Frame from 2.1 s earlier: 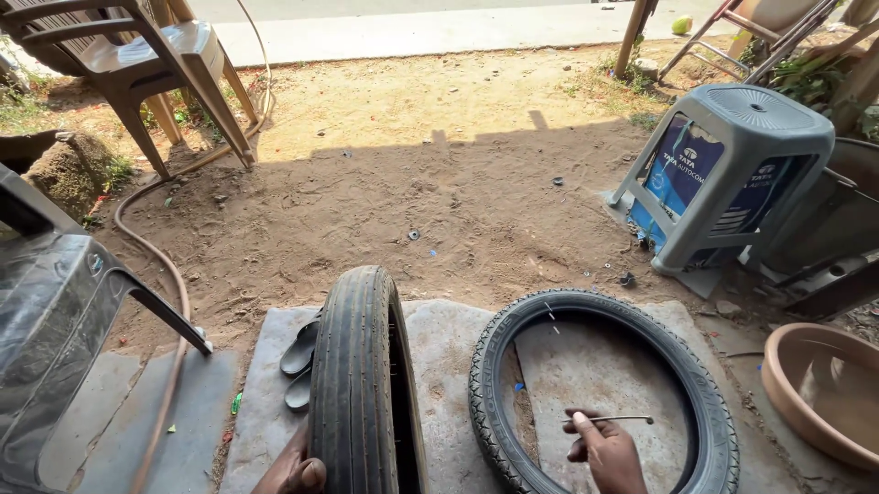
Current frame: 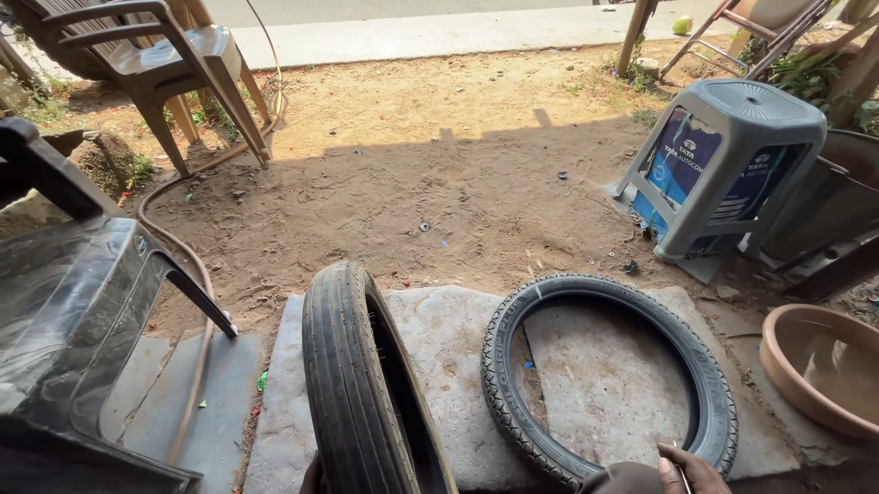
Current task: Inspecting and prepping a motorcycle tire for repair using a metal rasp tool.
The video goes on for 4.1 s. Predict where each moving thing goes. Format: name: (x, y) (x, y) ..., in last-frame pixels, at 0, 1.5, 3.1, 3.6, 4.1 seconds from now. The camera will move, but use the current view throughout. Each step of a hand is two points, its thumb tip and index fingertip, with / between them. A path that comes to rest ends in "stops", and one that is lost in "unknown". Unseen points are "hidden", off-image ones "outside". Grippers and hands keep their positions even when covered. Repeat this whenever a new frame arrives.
worn ribbed motorcycle tire: (364, 384) hidden (383, 432) stops
bent metal rasp tool: (683, 473) (610, 448) outside outside outside
right hand: (661, 457)/(660, 444) (582, 450)/(580, 437) (566, 480)/(567, 457) (570, 477)/(570, 453) outside/(554, 480)

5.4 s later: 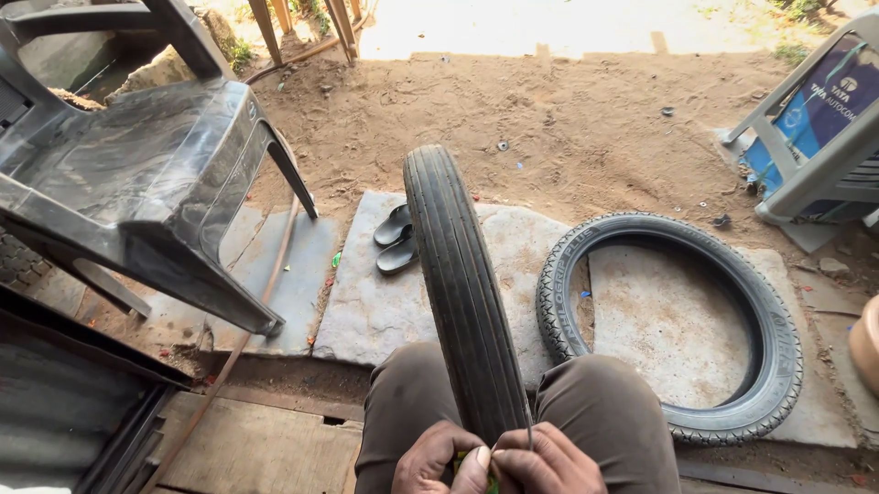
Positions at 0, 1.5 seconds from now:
left hand: (479, 451)/(478, 458) (491, 474)/(494, 463)
right hand: (491, 453)/(504, 449) (503, 473)/(513, 468)

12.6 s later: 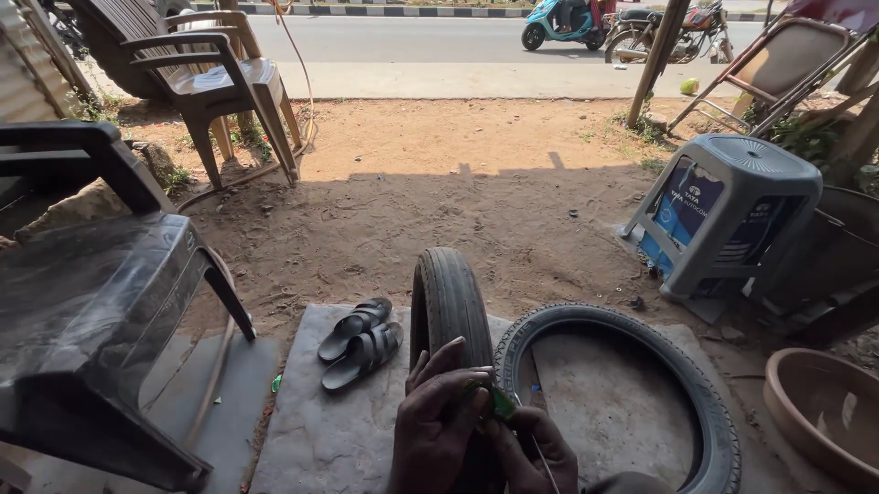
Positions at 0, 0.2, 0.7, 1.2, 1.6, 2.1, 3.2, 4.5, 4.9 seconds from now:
worn ribbed motorcycle tire: (450, 329) (455, 339) (448, 378) (445, 373) (468, 360) (462, 353) (472, 362) (459, 364) (440, 370)
bent metal rasp tool: (545, 464) (536, 452) hidden hidden hidden hidden (555, 436) (532, 437) (541, 419)
small green and yellow packet: (500, 402) (464, 387) (335, 416) (270, 431) (219, 476) (244, 438) (224, 433) (275, 306) (287, 295)
left hand: (485, 398)/(485, 374) (446, 377)/(453, 371) (350, 427)/(356, 421) (253, 435)/(259, 425) (211, 464)/(202, 473) (243, 438)/(235, 443) (223, 439)/(219, 434) (284, 392)/(223, 383) (389, 349)/(432, 357)
right hand: (498, 423)/(497, 412) (487, 428)/(501, 409) (464, 434)/(484, 410) (458, 442)/(471, 423) (479, 441)/(490, 426) (487, 437)/(496, 420) (523, 448)/(515, 431) (494, 452)/(502, 438) (479, 480)/(486, 429)

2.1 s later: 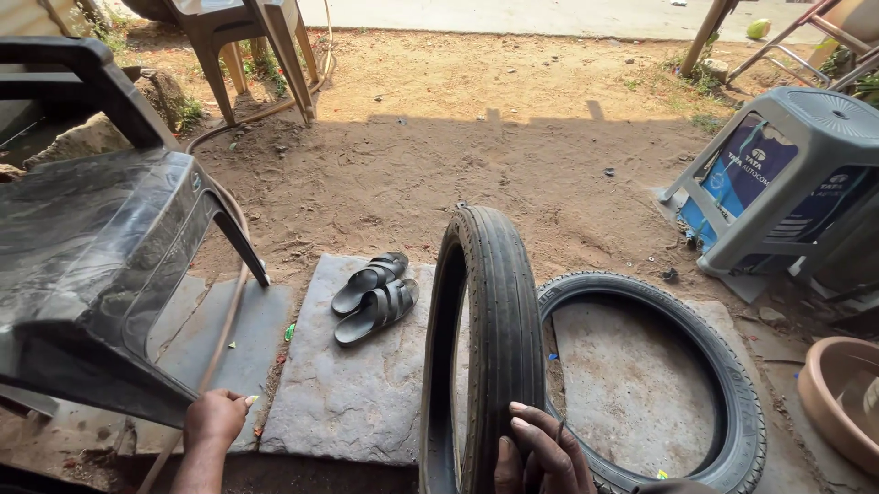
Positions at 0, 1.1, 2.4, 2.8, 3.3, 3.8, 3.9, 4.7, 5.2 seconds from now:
worn ribbed motorcycle tire: (490, 350) (493, 345) (484, 360) (462, 364) (464, 374) (478, 369) stops
bent metal rasp tool: hidden (578, 429) (561, 442) (576, 427) (599, 403) (593, 331) (590, 329) (587, 418) (581, 404)
small green and yellow packet: (251, 399) (229, 395) (282, 268) (289, 265) stops
left hand: (250, 399)/(242, 403) (229, 402)/(225, 395) (290, 359)/(227, 346) (403, 333)/(450, 340) (459, 351)/(491, 356) (477, 362)/(504, 360) (478, 362)/(503, 361) (473, 355)/(502, 360) (464, 327)/(498, 339)
right hand: (509, 438)/(521, 422) (541, 437)/(534, 419) (515, 452)/(526, 439) (496, 478)/(507, 425) (548, 376)/(535, 360) (538, 328)/(527, 330) (536, 328)/(527, 336) (533, 389)/(530, 376) (529, 383)/(523, 371)

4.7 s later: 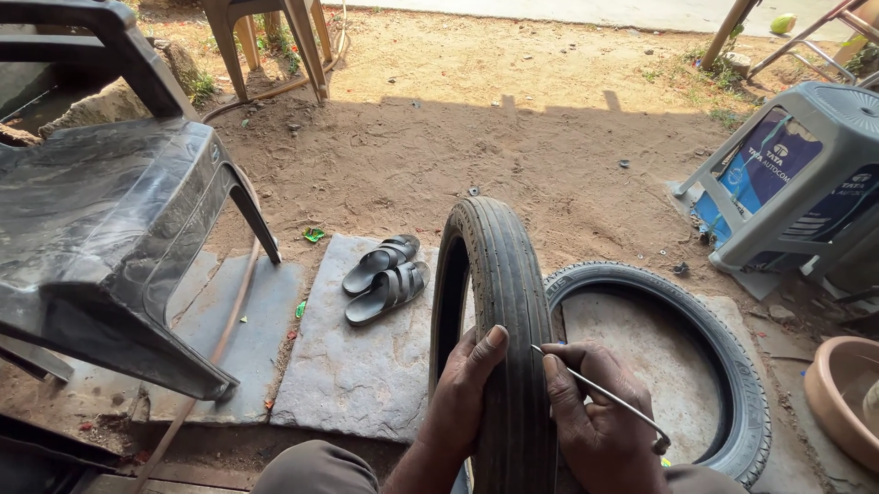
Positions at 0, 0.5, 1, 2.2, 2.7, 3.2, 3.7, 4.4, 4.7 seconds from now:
worn ribbed motorcycle tire: (501, 343) (501, 346) (498, 334) (489, 335) (486, 342) (485, 337) (486, 347) stops
bent metal rasp tool: (604, 392) (597, 380) (589, 331) (577, 363) (590, 423) (575, 362) (565, 453) (570, 404) (571, 455)
left hand: (494, 329)/(518, 337) (486, 302)/(516, 317) (483, 277)/(515, 299) (473, 287)/(504, 305) (472, 289)/(503, 304) (470, 291)/(503, 306) (472, 295)/(502, 306) (467, 293)/(497, 308) (464, 297)/(497, 308)
right hand: (551, 363)/(549, 351) (546, 359)/(540, 348) (536, 318)/(530, 314) (530, 337)/(528, 328) (538, 383)/(536, 366) (526, 336)/(522, 328) (534, 412)/(533, 398) (525, 365)/(524, 353) (538, 422)/(531, 408)

